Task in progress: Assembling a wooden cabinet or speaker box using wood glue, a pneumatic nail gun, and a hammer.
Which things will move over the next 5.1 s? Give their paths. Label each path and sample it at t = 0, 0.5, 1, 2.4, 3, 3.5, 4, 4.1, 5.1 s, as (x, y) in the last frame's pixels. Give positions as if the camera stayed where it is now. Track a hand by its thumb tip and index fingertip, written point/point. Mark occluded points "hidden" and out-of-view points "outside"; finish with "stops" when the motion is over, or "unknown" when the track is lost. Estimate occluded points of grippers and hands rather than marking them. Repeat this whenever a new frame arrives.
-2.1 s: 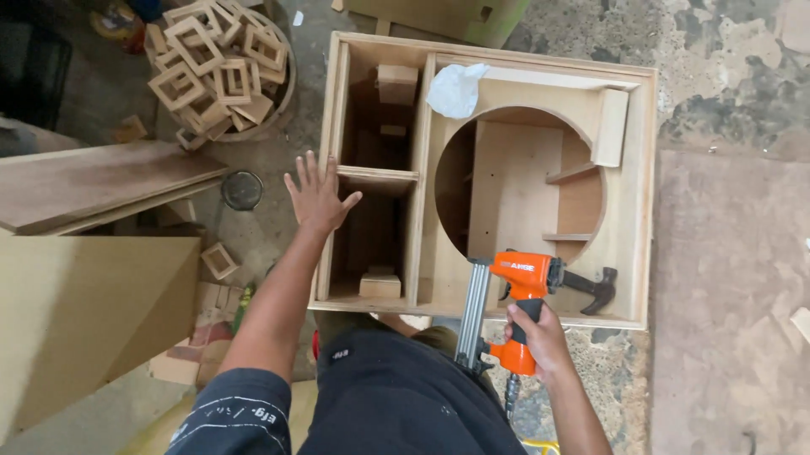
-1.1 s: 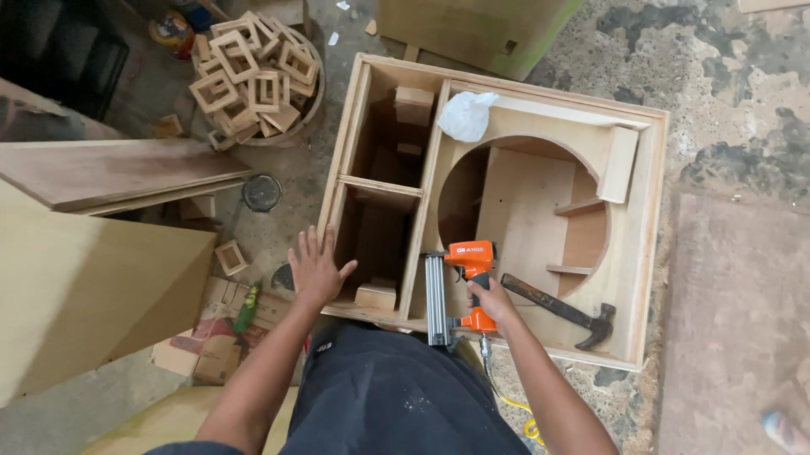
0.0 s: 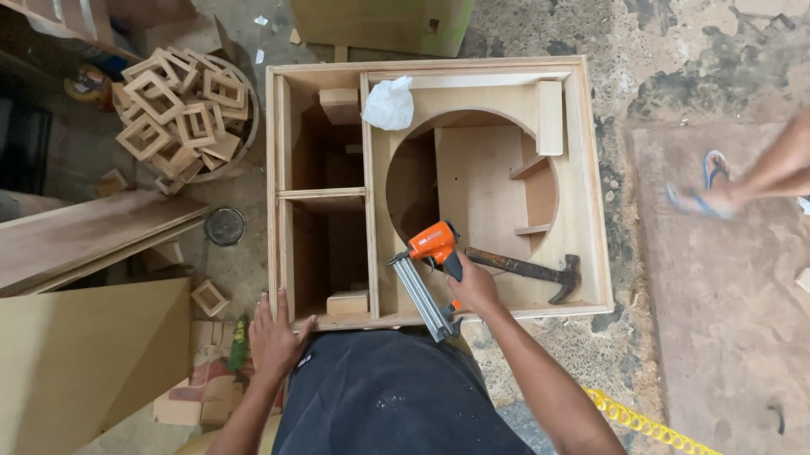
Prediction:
orange pneumatic nail gun: (438, 254) (436, 249) (420, 258) stops
white plastic glue bag: (389, 105) (389, 105) (389, 105) (389, 105) (388, 101) (373, 105) (302, 258) (288, 274) (344, 396)
short plywood strip: (551, 118) (551, 118) (551, 118) (476, 153) (229, 302) (144, 311) (190, 190) (200, 193) (252, 308)
left hand: (314, 317)/(281, 289) (318, 319)/(283, 289) (317, 319)/(281, 289) (335, 239)/(334, 228) (189, 290)/(241, 283) (121, 293)/(176, 304) (185, 174)/(216, 196) (196, 172)/(226, 197) (254, 284)/(281, 313)
right hand: (447, 276)/(452, 254) (461, 267)/(451, 239) (444, 265)/(428, 241) (494, 190)/(467, 184) (372, 109)/(414, 97) (368, 113)/(380, 107) (308, 254)/(299, 239) (289, 263)/(279, 249) (329, 386)/(355, 332)

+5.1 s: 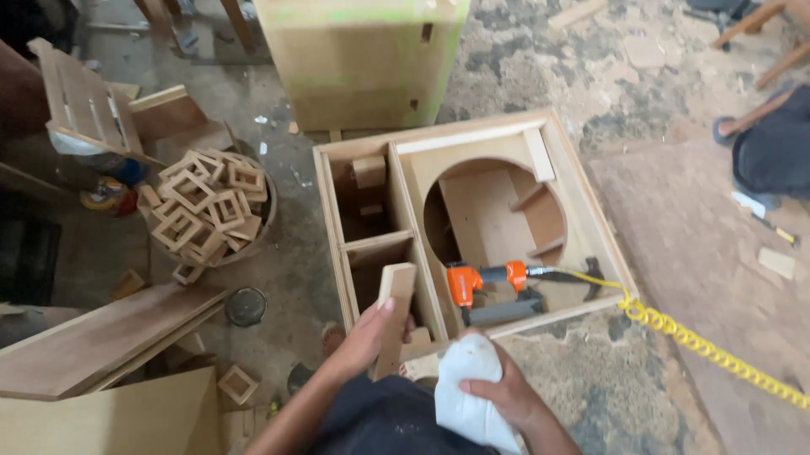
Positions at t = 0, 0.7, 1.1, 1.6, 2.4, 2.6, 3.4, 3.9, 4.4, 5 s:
white plastic glue bag: (471, 392) (485, 348) (497, 356) (513, 364) (513, 333) (513, 331) (509, 350) (506, 395) (518, 424) (545, 445)
short plywood strip: (394, 318) (432, 341) (443, 345) (459, 351) (451, 356) (450, 354) (452, 342) (465, 331) (466, 325) (492, 310)
left hand: (393, 298)/(410, 323) (430, 315)/(460, 318) (442, 324)/(469, 317) (453, 323)/(481, 320) (449, 321)/(474, 338) (447, 321)/(473, 341) (441, 311)/(470, 330) (458, 313)/(485, 308) (448, 302)/(489, 311) (471, 288)/(511, 276)
right hand: (460, 382)/(462, 337) (454, 348)/(465, 316) (465, 347)/(481, 321) (480, 354)/(489, 340) (492, 336)/(514, 315) (490, 330)/(514, 317) (480, 342)/(508, 343) (470, 377)/(499, 379) (480, 401)/(497, 392) (498, 415)/(509, 412)

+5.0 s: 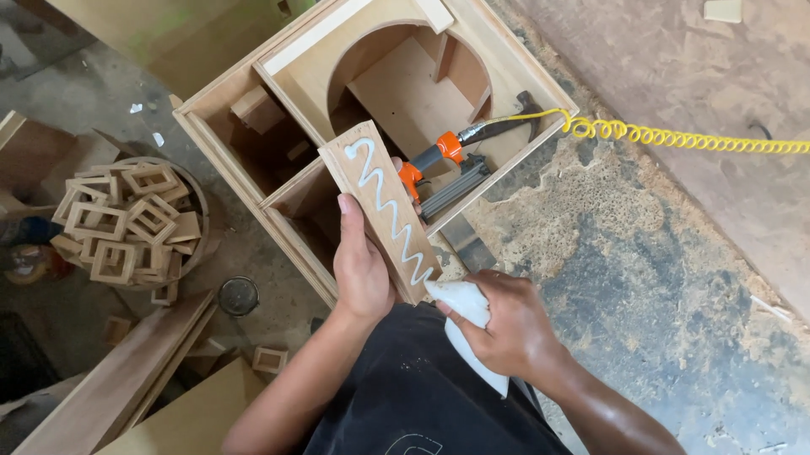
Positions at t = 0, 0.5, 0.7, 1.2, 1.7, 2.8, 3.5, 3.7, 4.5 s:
white plastic glue bag: (468, 322) (485, 315) (490, 320) (459, 336) (473, 332) (554, 348) (540, 321) (503, 291) (302, 80)
short plywood strip: (382, 211) (379, 213) (368, 210) (390, 223) (389, 224) (451, 286) (441, 293) (405, 283) (124, 357)
left hand: (339, 200)/(394, 163) (334, 197)/(399, 163) (315, 188)/(386, 157) (337, 194)/(400, 176) (337, 195)/(400, 175) (449, 330)/(462, 245) (431, 335)/(452, 251) (381, 322)/(413, 239) (70, 374)/(119, 339)
right hand: (441, 305)/(455, 296) (456, 286)/(472, 299) (477, 293)/(471, 300) (439, 316)/(450, 314) (457, 301)/(462, 303) (513, 303)/(520, 331) (518, 270)/(525, 310) (501, 238)/(510, 279) (321, 63)/(334, 69)

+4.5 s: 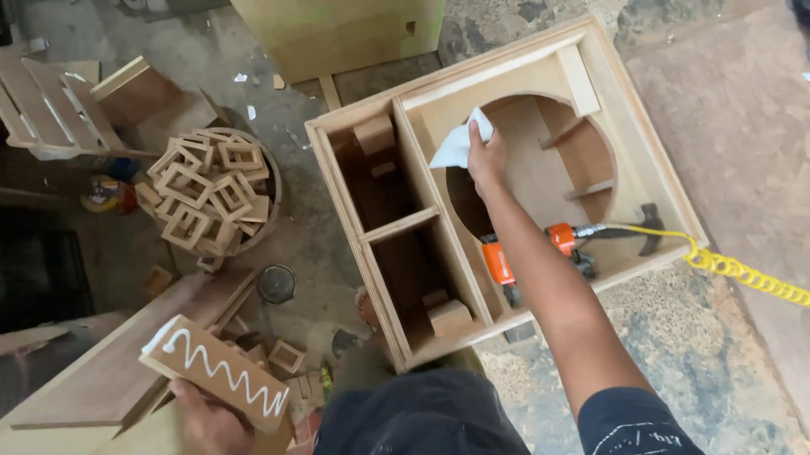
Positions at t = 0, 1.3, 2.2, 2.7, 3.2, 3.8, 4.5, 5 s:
short plywood strip: (218, 373) (440, 289) (462, 301) (442, 292) (434, 309) (439, 319) (442, 334) (454, 341)
left hand: (175, 384)/(214, 346) (447, 289)/(435, 269) (439, 291)/(466, 271) (360, 311)/(375, 294) (341, 347)/(359, 329) (335, 344)/(357, 327) (328, 355)/(351, 337) (452, 357)/(436, 335)
right hand: (475, 124)/(478, 128) (544, 277)/(547, 260) (480, 301)/(448, 306) (459, 310)/(443, 284) (451, 319)/(438, 302) (451, 324)/(444, 310) (452, 332)/(447, 327) (459, 339)/(455, 331)

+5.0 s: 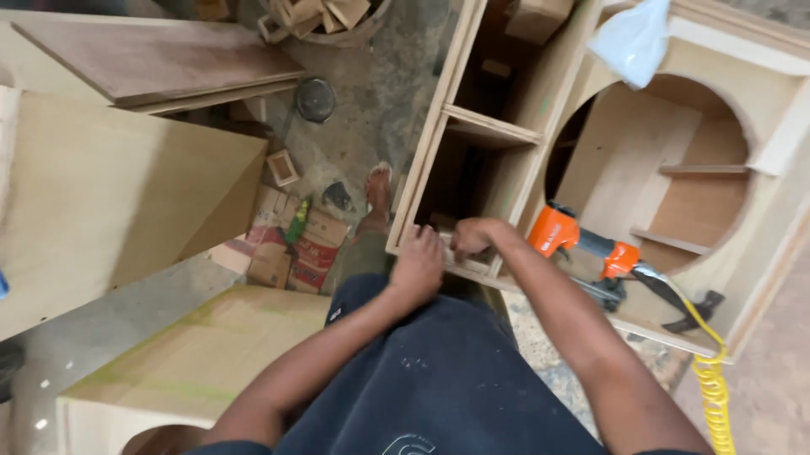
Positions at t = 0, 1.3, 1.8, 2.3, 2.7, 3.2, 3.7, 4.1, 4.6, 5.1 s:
orange pneumatic nail gun: (573, 238) (573, 238) (573, 238) (573, 238) (573, 238) (573, 238) (574, 228) (580, 239) (590, 216) (606, 274)
short plywood strip: (451, 255) (457, 253) (457, 253) (457, 252) (456, 250) (447, 245) (446, 248) (443, 245) stops
left hand: (441, 265)/(442, 238) (447, 254)/(444, 242) (447, 252)/(443, 244) (446, 252)/(443, 244) (446, 251)/(443, 243) (485, 261)/(477, 246) (491, 264)/(486, 254) stops
right hand: (454, 257)/(454, 248) (458, 256)/(454, 245) (459, 256)/(453, 243) (459, 256)/(453, 242) (459, 256)/(453, 241) (523, 230)/(518, 205) (588, 253)/(593, 230) (589, 267)/(598, 259) (584, 259)/(587, 261) (585, 314)/(587, 317)

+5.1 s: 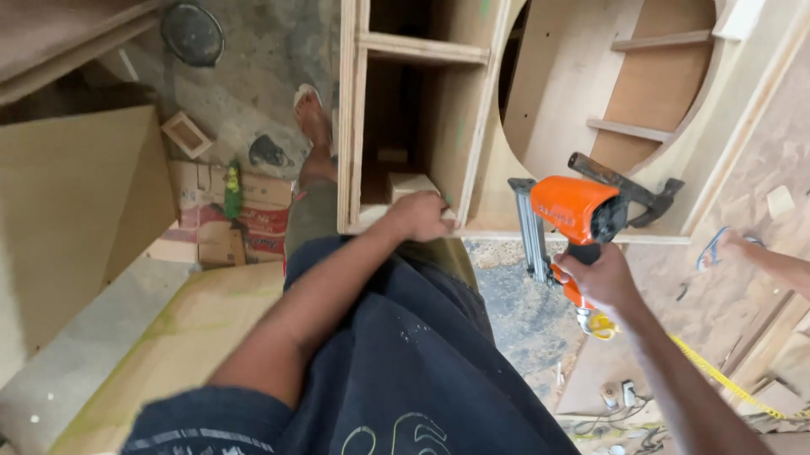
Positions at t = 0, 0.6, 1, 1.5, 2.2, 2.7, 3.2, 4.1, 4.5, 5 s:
orange pneumatic nail gun: (577, 219) (492, 269) (482, 268) (482, 262) (491, 272) (522, 259) (502, 267) (486, 263) (514, 253) (530, 260)
left hand: (457, 223)/(446, 212) (446, 224)/(443, 210) (440, 224)/(444, 209) (439, 224)/(444, 209) (441, 223)/(445, 207) (456, 223)/(441, 215) (447, 223)/(446, 211) (438, 222)/(437, 214) (445, 225)/(437, 215) (454, 227)/(442, 219)
right hand: (560, 261)/(563, 265) (501, 302)/(510, 287) (498, 304)/(507, 276) (501, 300)/(509, 278) (504, 304)/(511, 278) (526, 297)/(539, 287) (514, 300)/(522, 287) (505, 299)/(510, 275) (520, 292)/(532, 282) (528, 299)/(539, 300)

